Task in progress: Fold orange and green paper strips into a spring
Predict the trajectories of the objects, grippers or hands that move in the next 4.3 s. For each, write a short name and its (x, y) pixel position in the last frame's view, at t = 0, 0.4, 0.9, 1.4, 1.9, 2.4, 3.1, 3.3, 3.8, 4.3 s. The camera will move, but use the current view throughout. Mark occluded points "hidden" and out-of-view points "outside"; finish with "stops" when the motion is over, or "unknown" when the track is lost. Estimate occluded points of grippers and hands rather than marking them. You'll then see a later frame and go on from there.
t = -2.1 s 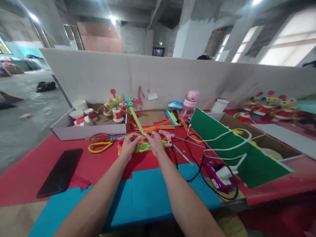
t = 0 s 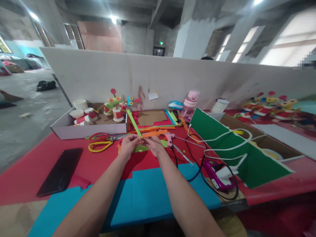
green paper strip: (134, 124) (134, 123) (134, 123) (140, 120) (143, 123) (145, 122) (144, 123) (144, 122) (148, 124) (151, 126)
orange paper strip: (154, 134) (142, 144) (129, 148) (128, 137) (124, 134) (126, 134) (124, 134) (125, 134) (127, 130) (129, 127)

